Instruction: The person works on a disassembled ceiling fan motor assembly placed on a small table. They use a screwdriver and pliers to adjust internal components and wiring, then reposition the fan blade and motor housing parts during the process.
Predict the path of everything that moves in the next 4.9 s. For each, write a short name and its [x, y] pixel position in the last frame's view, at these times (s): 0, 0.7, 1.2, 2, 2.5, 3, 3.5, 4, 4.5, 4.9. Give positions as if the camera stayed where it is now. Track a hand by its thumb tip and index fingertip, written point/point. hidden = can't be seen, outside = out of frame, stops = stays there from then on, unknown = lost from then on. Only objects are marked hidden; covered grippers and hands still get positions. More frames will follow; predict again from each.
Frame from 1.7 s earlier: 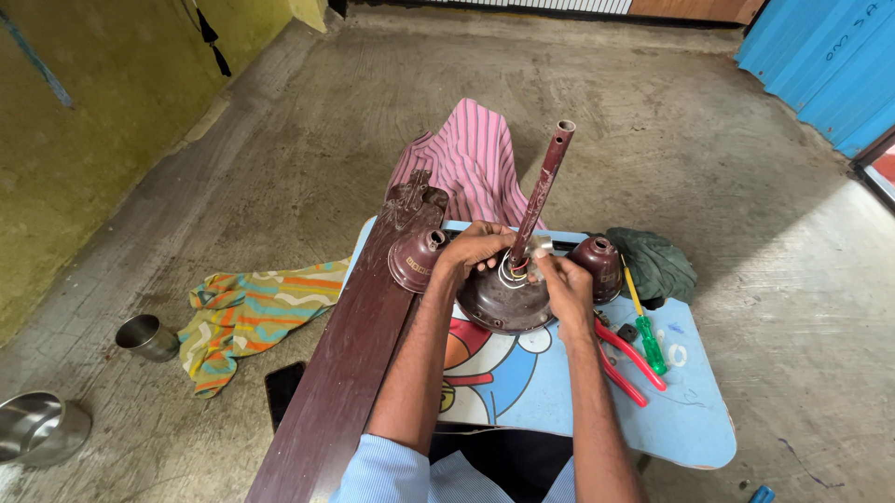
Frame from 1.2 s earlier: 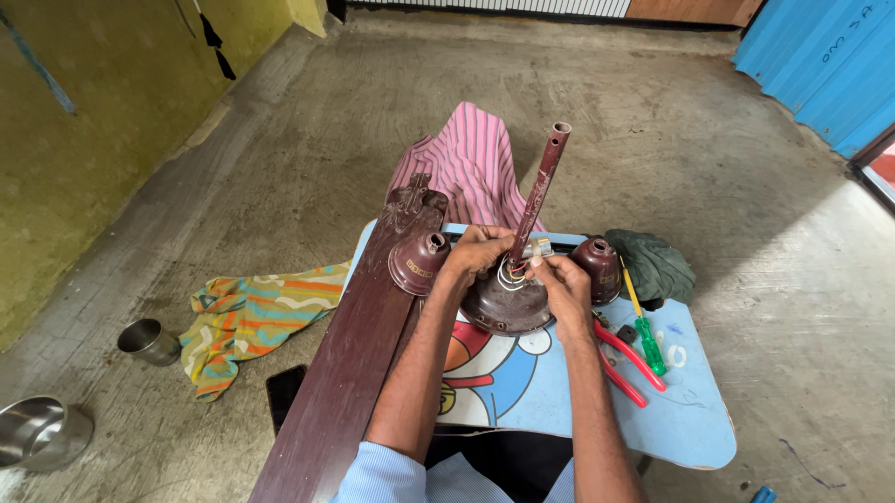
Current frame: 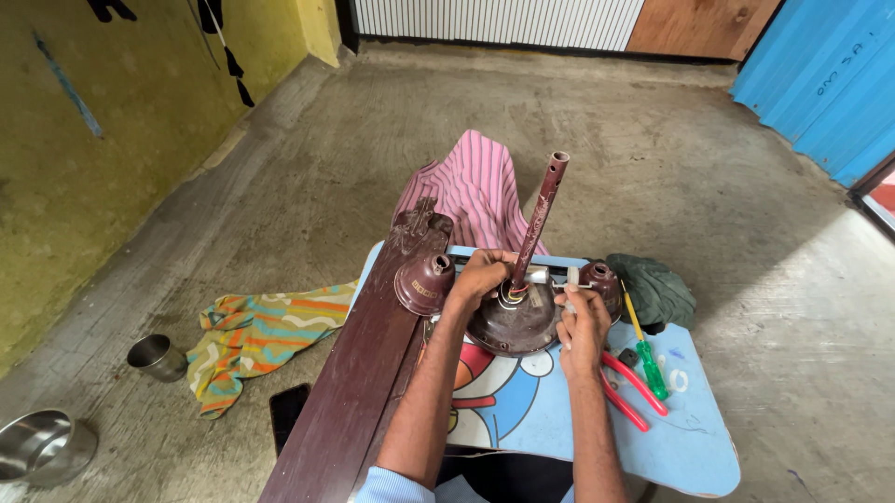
small grey bracket: [572, 286] [575, 307] [577, 308] [579, 312] [610, 314] [600, 324] [540, 383] [516, 395] stops
left hand: [516, 269]/[526, 266] [518, 262]/[534, 266] [510, 242]/[530, 271] [491, 252]/[497, 247] [517, 278]/[515, 258] [520, 281]/[515, 263] [518, 281]/[515, 263] [520, 285]/[517, 265] [514, 283]/[515, 264] [530, 299]/[511, 263]
right hand: [572, 289]/[573, 296] [574, 312]/[574, 314] [575, 310]/[580, 306] [584, 310]/[590, 308] [614, 318]/[620, 310] [607, 321]/[604, 323] [552, 386]/[543, 381] [548, 398]/[520, 373] [564, 355]/[547, 340] [519, 254]/[537, 234]

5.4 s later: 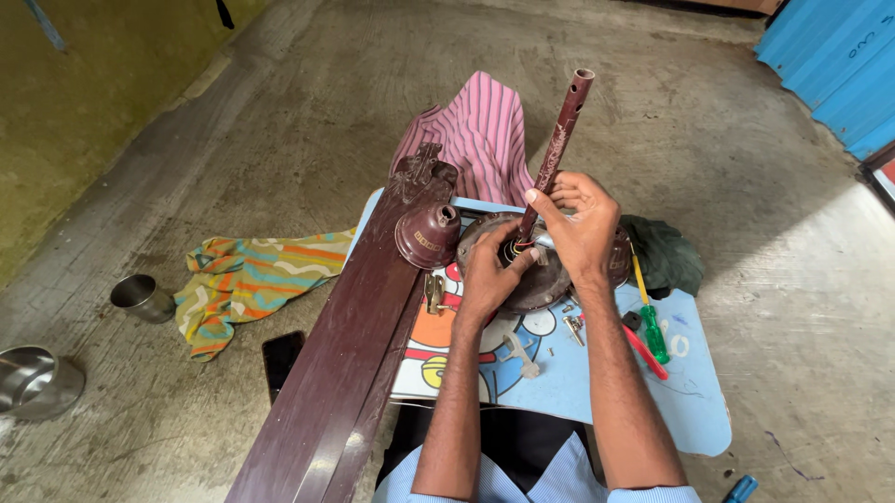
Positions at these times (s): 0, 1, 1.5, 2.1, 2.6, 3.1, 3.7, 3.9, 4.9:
maroon fan downrod: [552, 156] [585, 238] [523, 259] [426, 252] [430, 276] [443, 284] [455, 289] stops
left hand: [536, 255]/[519, 221] [483, 226]/[489, 203] [508, 230]/[518, 226] [420, 240]/[405, 228] [430, 250]/[396, 242] [437, 240]/[402, 221] [495, 248]/[502, 226] [492, 256]/[499, 230] [479, 245]/[481, 204]
right hand: [532, 193]/[548, 178] [589, 252]/[579, 234] [523, 259]/[520, 240] [439, 300]/[447, 273] [438, 312]/[442, 292] [446, 314]/[446, 295] [619, 308]/[621, 286] [625, 319]/[626, 299] [652, 318]/[666, 320]

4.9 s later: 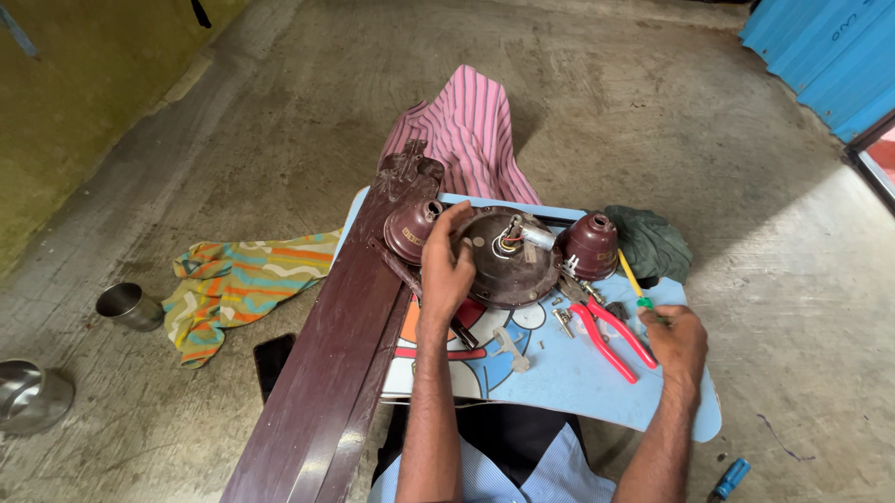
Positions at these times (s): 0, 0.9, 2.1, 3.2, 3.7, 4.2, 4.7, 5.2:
green and yellow screwdriver: [645, 303] [665, 269] [596, 218] [587, 227] [582, 235] [583, 238] [612, 244] [610, 268]
left hand: [466, 245]/[466, 203] [431, 224]/[431, 206] [512, 295]/[539, 271] [527, 309]/[541, 279] [528, 309]/[538, 285] [530, 305]/[533, 285] [528, 307]/[531, 290] [528, 308]/[529, 293]
right hand: [643, 311]/[657, 312] [658, 271]/[676, 269] [570, 197]/[591, 196] [570, 204]/[590, 201] [565, 210]/[592, 218] [563, 205]/[585, 217] [579, 191]/[589, 179] [603, 177]/[592, 226]

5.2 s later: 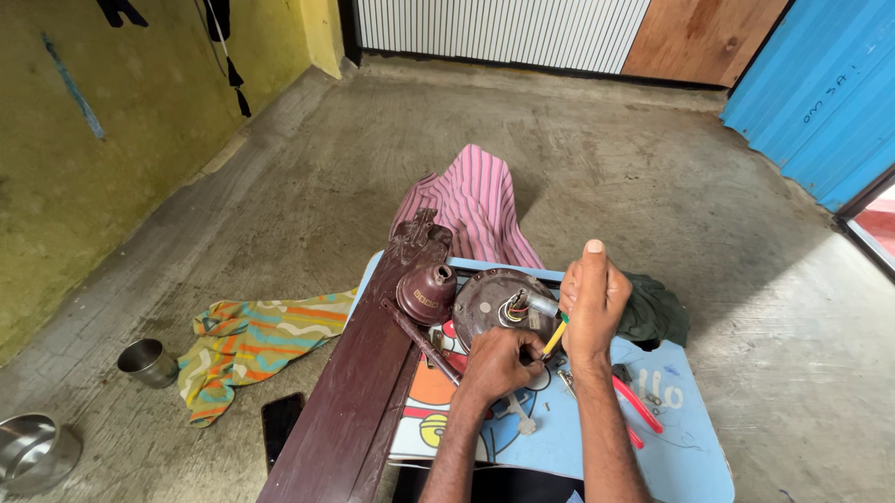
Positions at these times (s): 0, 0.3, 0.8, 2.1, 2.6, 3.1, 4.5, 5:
green and yellow screwdriver: [565, 320] [571, 320] [574, 322] [589, 312] [569, 318] [571, 321] [552, 306] [553, 314]
right hand: [598, 246]/[591, 290] [600, 247]/[595, 294] [601, 251]/[601, 297] [635, 253]/[610, 283] [597, 240]/[590, 283] [586, 253]/[599, 293] [547, 278]/[568, 256] [573, 285]/[564, 272]

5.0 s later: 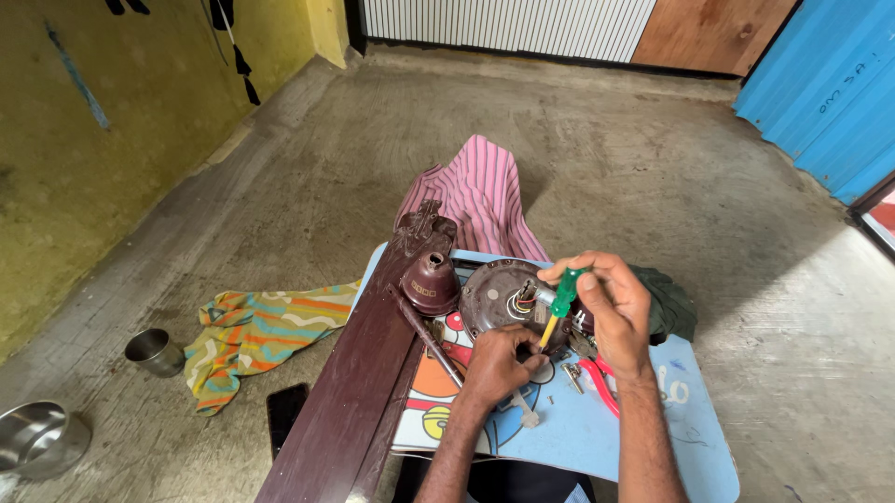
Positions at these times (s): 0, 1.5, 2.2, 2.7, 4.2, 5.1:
green and yellow screwdriver: [561, 307] [570, 308] [575, 307] [582, 315] [572, 310] [567, 308]
right hand: [582, 278]/[573, 265] [569, 286]/[594, 261] [590, 291]/[602, 262] [589, 295]/[613, 274] [583, 300]/[599, 270] [570, 293]/[592, 264]

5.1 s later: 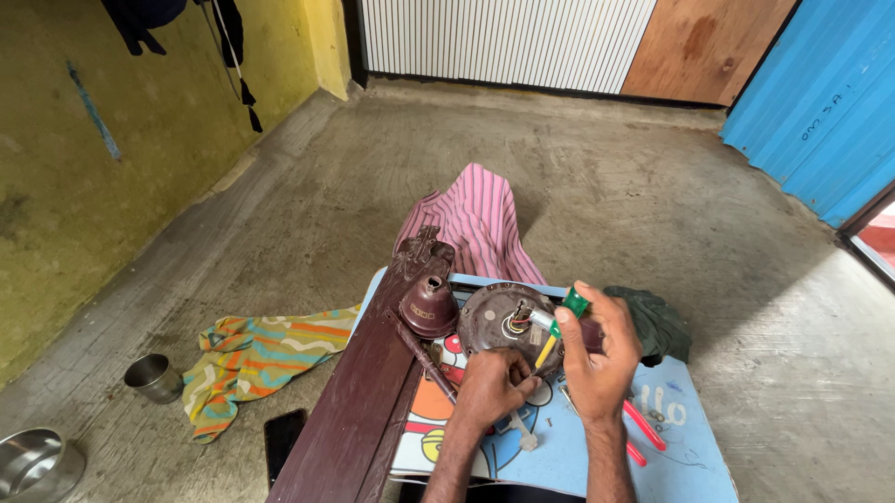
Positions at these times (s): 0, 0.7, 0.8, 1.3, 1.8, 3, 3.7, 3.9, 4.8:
right hand: [560, 314]/[580, 285] [567, 315]/[576, 293] [560, 317]/[577, 294] [565, 321]/[580, 294] [589, 315]/[599, 287] [548, 315]/[568, 280] [554, 319]/[577, 280] [548, 317]/[583, 279] [543, 319]/[561, 298]

